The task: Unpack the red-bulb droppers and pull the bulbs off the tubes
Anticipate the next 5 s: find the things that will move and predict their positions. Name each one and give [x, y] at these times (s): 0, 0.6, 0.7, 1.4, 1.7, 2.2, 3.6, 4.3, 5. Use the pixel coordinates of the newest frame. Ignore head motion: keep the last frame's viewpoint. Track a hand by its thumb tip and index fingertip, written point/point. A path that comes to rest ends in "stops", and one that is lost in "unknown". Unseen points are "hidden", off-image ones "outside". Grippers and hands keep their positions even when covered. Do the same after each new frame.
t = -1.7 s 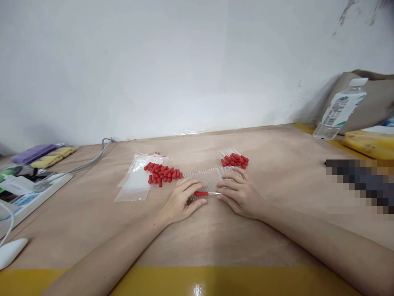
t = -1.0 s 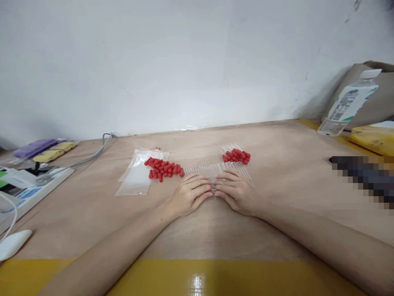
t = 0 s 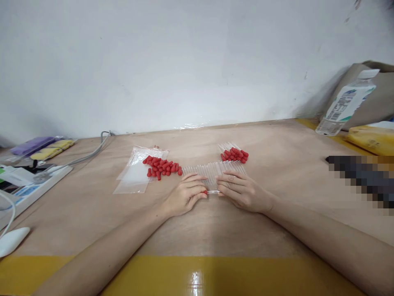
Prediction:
red rubber bulb: [204, 192] [138, 165] [136, 167] hidden hidden hidden hidden hidden hidden
clear dropper tube: [214, 192] [234, 159] [236, 161] hidden hidden hidden hidden hidden hidden
red rubber bulb: hidden hidden hidden hidden hidden [223, 155] [206, 185] [192, 181] [133, 164]
clear dropper tube: hidden hidden hidden hidden hidden hidden [213, 185] [221, 177] [220, 172]
left hand: [207, 195]/[210, 198] [143, 167]/[142, 165] [146, 167]/[140, 163] [182, 167]/[184, 166] [226, 158]/[218, 155] [224, 147]/[219, 153] [209, 188]/[212, 186] [195, 181]/[198, 182] [150, 165]/[140, 164]
right hand: [222, 195]/[215, 193] [241, 163]/[236, 159] [241, 163]/[238, 163] [223, 179]/[227, 170] [236, 166]/[237, 169] [237, 166]/[238, 169] [218, 188]/[212, 187] [229, 181]/[222, 178] [222, 172]/[223, 171]

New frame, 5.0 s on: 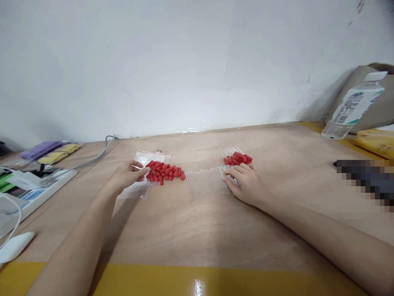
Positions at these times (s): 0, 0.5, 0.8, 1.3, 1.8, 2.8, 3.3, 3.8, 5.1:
red rubber bulb: hidden hidden hidden [225, 157] [229, 159] [207, 190] [210, 193] [210, 191] [142, 170]
clear dropper tube: hidden hidden hidden hidden hidden [221, 189] [218, 193] [218, 192] [241, 176]
right hand: [226, 178]/[227, 176] [224, 197]/[224, 178] [228, 202]/[223, 173] [230, 176]/[232, 166] [242, 165]/[240, 169] [224, 191]/[218, 183] [221, 194]/[216, 190] [222, 194]/[219, 194] [244, 174]/[241, 172]

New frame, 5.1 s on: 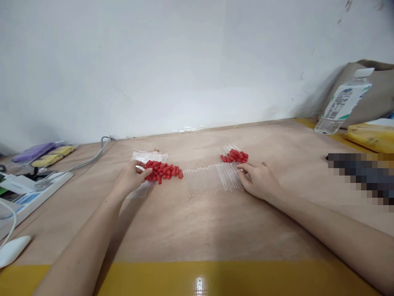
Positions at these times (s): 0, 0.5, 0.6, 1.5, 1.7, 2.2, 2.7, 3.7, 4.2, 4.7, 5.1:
red rubber bulb: hidden hidden hidden [228, 151] [212, 161] [205, 189] [210, 191] [209, 194] [209, 193] [177, 168] [135, 162]
clear dropper tube: hidden hidden hidden hidden [221, 151] [220, 190] [217, 191] [217, 193] [218, 193] [234, 162] [238, 169]
left hand: [152, 169]/[145, 168] [145, 161]/[142, 162] [147, 159]/[144, 159] [231, 145]/[226, 155] [212, 162]/[208, 169] [202, 192]/[200, 188] [213, 196]/[217, 187] [211, 196]/[213, 193] [210, 196]/[213, 194] [176, 170]/[178, 166] [137, 166]/[137, 160]
right hand: [241, 171]/[237, 169] [237, 169]/[237, 171] [238, 168]/[237, 171] [243, 163]/[242, 168] [238, 170]/[238, 154] [223, 193]/[216, 184] [222, 191]/[215, 189] [223, 194]/[221, 195] [227, 195]/[222, 194] [242, 165]/[238, 161] [243, 167]/[240, 169]

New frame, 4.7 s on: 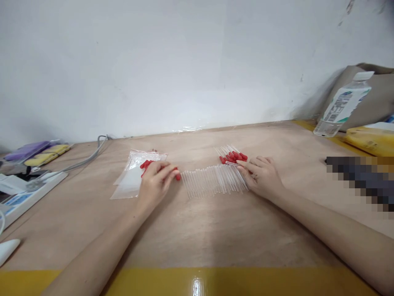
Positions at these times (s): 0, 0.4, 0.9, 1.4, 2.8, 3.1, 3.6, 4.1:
red rubber bulb: [175, 169] [131, 163] [137, 173] hidden hidden hidden hidden hidden
clear dropper tube: [233, 164] [237, 171] hidden hidden hidden hidden hidden hidden
red rubber bulb: hidden hidden hidden [242, 156] [214, 189] [213, 191] [222, 190] [253, 163]
clear dropper tube: hidden hidden hidden hidden [206, 188] [207, 191] [206, 189] [181, 172]
left hand: [174, 171]/[176, 168] [134, 167]/[133, 160] [139, 167]/[136, 166] [133, 163]/[132, 159] [203, 190]/[206, 188] [203, 191]/[205, 191] [197, 189]/[198, 189] [177, 177]/[183, 171]
right hand: [241, 167]/[237, 163] [242, 169]/[239, 171] [232, 177]/[234, 173] [240, 155]/[241, 154] [212, 193]/[209, 185] [214, 192]/[214, 191] [226, 187]/[222, 184] [253, 165]/[250, 162]

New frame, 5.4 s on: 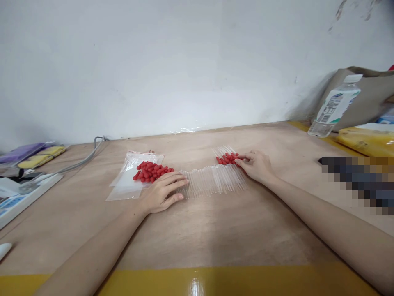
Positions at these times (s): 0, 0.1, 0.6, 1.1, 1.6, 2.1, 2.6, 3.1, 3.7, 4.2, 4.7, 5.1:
red rubber bulb: [239, 158] [239, 158] [223, 171] [216, 188] [212, 193] [232, 179] [251, 159] [250, 165] hidden hidden hidden hidden
clear dropper tube: hidden hidden [204, 168] [204, 188] [204, 192] [194, 182] [181, 171] [185, 181] hidden hidden hidden hidden
red rubber bulb: hidden hidden hidden hidden hidden hidden hidden hidden [240, 156] [217, 175] [215, 189] [214, 192]
clear dropper tube: hidden hidden hidden hidden hidden hidden hidden hidden hidden [203, 173] [205, 190] [205, 192]
left hand: [182, 196]/[190, 183] [181, 192]/[190, 182] [188, 181]/[194, 172] [201, 191]/[203, 186] [201, 194]/[203, 193] [187, 185]/[190, 183] [176, 178]/[182, 174] [190, 192]/[191, 180] [182, 178]/[186, 170] [190, 181]/[197, 171] [202, 192]/[204, 188] [201, 194]/[203, 194]
right hand: [237, 158]/[237, 157] [238, 157]/[237, 156] [230, 172]/[226, 170] [214, 195]/[210, 184] [213, 194]/[211, 192] [229, 182]/[226, 179] [251, 160]/[252, 160] [248, 161]/[249, 166] [242, 154]/[242, 155] [224, 176]/[222, 175] [212, 192]/[209, 185] [214, 193]/[211, 190]

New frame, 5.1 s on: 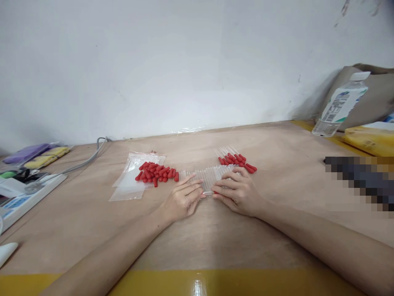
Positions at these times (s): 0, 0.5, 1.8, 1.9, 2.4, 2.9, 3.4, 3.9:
red rubber bulb: [216, 193] [217, 194] [220, 194] [220, 194] [260, 154] [252, 158] [253, 165] hidden
clear dropper tube: [207, 193] [209, 194] [209, 195] [209, 195] [185, 171] [189, 175] [190, 182] hidden
left hand: [203, 195]/[205, 195] [202, 197]/[205, 197] [202, 198]/[205, 197] [202, 198]/[206, 197] [178, 177]/[182, 172] [184, 182]/[193, 173] [193, 195]/[196, 177] [190, 189]/[195, 177]
right hand: [216, 194]/[213, 191] [218, 193]/[214, 192] [221, 192]/[217, 191] [223, 191]/[218, 190] [251, 155]/[249, 154] [253, 160]/[255, 160] [251, 159]/[250, 162] [238, 156]/[240, 157]

